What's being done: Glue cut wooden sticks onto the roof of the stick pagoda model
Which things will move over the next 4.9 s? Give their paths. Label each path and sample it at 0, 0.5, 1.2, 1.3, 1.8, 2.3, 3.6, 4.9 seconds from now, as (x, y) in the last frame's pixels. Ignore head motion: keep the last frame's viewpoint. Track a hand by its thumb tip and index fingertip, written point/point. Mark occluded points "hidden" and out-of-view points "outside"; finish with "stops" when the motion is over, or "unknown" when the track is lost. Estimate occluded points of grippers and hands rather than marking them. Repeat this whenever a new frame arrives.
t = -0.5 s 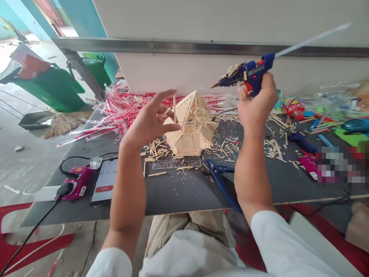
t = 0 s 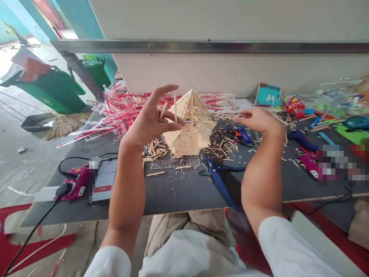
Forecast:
short wooden stick: (175, 107) (195, 111) (189, 116) (188, 118) (187, 120) (191, 113) stops
thin wooden stick: (163, 111) (167, 110) (172, 110) (170, 109) (170, 108) (172, 110) hidden hidden
right hand: (231, 119)/(237, 116) (190, 117)/(193, 110) (182, 125)/(191, 121) (184, 130)/(187, 113) (187, 137)/(183, 108) (191, 127)/(189, 102) (191, 125)/(187, 101) (191, 126)/(191, 101)

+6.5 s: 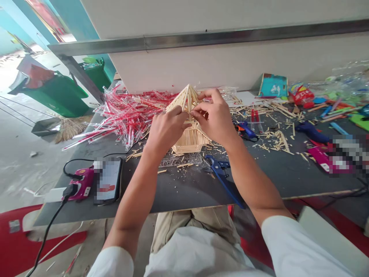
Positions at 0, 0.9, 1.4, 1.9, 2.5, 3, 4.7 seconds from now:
thin wooden stick: hidden (171, 101) (163, 103) (172, 109) (181, 113) stops
left hand: (189, 123)/(187, 118) (170, 105)/(175, 112) (161, 111)/(165, 118) (180, 122)/(181, 128) (186, 133)/(187, 133) (187, 131)/(187, 134) (190, 125)/(186, 131)
right hand: (193, 111)/(189, 111) (222, 98)/(227, 100) (217, 90)/(223, 111) (200, 105)/(205, 108) (198, 102)/(201, 100) (196, 105)/(198, 100) (184, 104)/(192, 80)

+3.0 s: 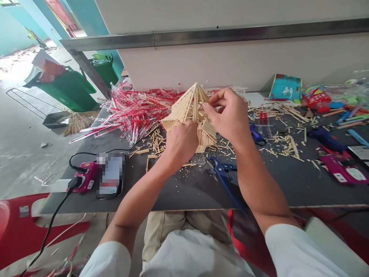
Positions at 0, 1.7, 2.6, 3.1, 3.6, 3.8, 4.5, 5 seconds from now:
thin wooden stick: (188, 112) (188, 111) (192, 113) (192, 113) (192, 113) (192, 113) (202, 150) (198, 162)
left hand: (192, 130)/(192, 134) (195, 125)/(191, 130) (194, 126)/(191, 130) (196, 127)/(194, 129) (196, 125)/(195, 132) (196, 126)/(194, 132) (192, 161)/(189, 159) (192, 168)/(188, 166)
right hand: (203, 104)/(206, 99) (191, 103)/(200, 78) (192, 97)/(198, 82) (191, 95)/(200, 81) (190, 95)/(198, 81) (192, 92)/(200, 83) (207, 152)/(206, 145) (200, 161)/(199, 163)

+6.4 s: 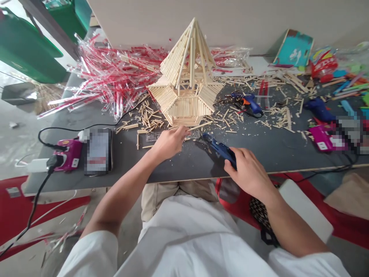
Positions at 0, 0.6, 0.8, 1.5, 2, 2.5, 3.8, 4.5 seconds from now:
blue-handled cutters: (223, 152) (204, 149) (203, 146) (201, 145) (199, 146) (199, 145) (201, 152) (205, 160)
left hand: (182, 136)/(188, 134) (185, 137)/(188, 137) (186, 138)/(189, 137) (190, 136)/(186, 139) (190, 136)/(186, 140) (188, 135)/(185, 138) (186, 142)/(185, 141) (177, 159)/(179, 160)
right hand: (227, 159)/(230, 149) (210, 156)/(206, 163) (208, 155)/(204, 160) (206, 155)/(197, 157) (200, 158)/(195, 157) (198, 159)/(196, 157) (200, 158)/(204, 170) (205, 170)/(218, 184)

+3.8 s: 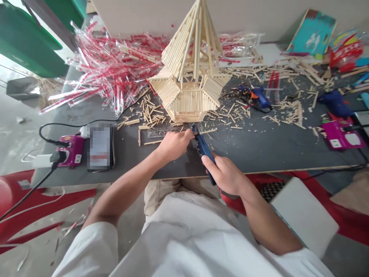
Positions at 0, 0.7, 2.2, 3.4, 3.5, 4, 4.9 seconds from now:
blue-handled cutters: (205, 151) (210, 160) (282, 119) stops
thin wooden stick: (208, 132) (208, 132) (213, 116) (193, 64) (192, 64) (194, 60) (193, 58)
left hand: (189, 138)/(188, 138) (179, 156)/(182, 158) (177, 154)/(183, 154) (194, 85)/(193, 32) (194, 81)/(191, 32) (193, 81)/(189, 23) (193, 82)/(190, 25)
right hand: (204, 155)/(207, 168) (209, 168)/(222, 183) (221, 114)/(218, 118) (188, 69)/(196, 68) (193, 63)/(199, 63) (202, 33)/(211, 26) (190, 50)/(213, 20)

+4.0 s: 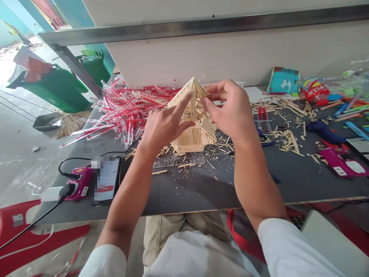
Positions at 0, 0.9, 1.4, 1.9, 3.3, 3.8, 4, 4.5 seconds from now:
thin wooden stick: (192, 109) (191, 107) (190, 104) (190, 105) (191, 107) (191, 107) (191, 108) (163, 99)
left hand: (192, 124)/(187, 90) (192, 124)/(188, 91) (192, 121)/(185, 91) (187, 123)/(186, 91) (188, 123)/(187, 93) (188, 123)/(188, 95) (188, 124)/(188, 97) (168, 113)/(158, 90)
right hand: (196, 98)/(203, 92) (189, 105)/(204, 85) (187, 106)/(200, 86) (187, 107)/(201, 89) (188, 107)/(200, 89) (191, 109)/(199, 90) (190, 109)/(198, 90) (220, 107)/(224, 99)

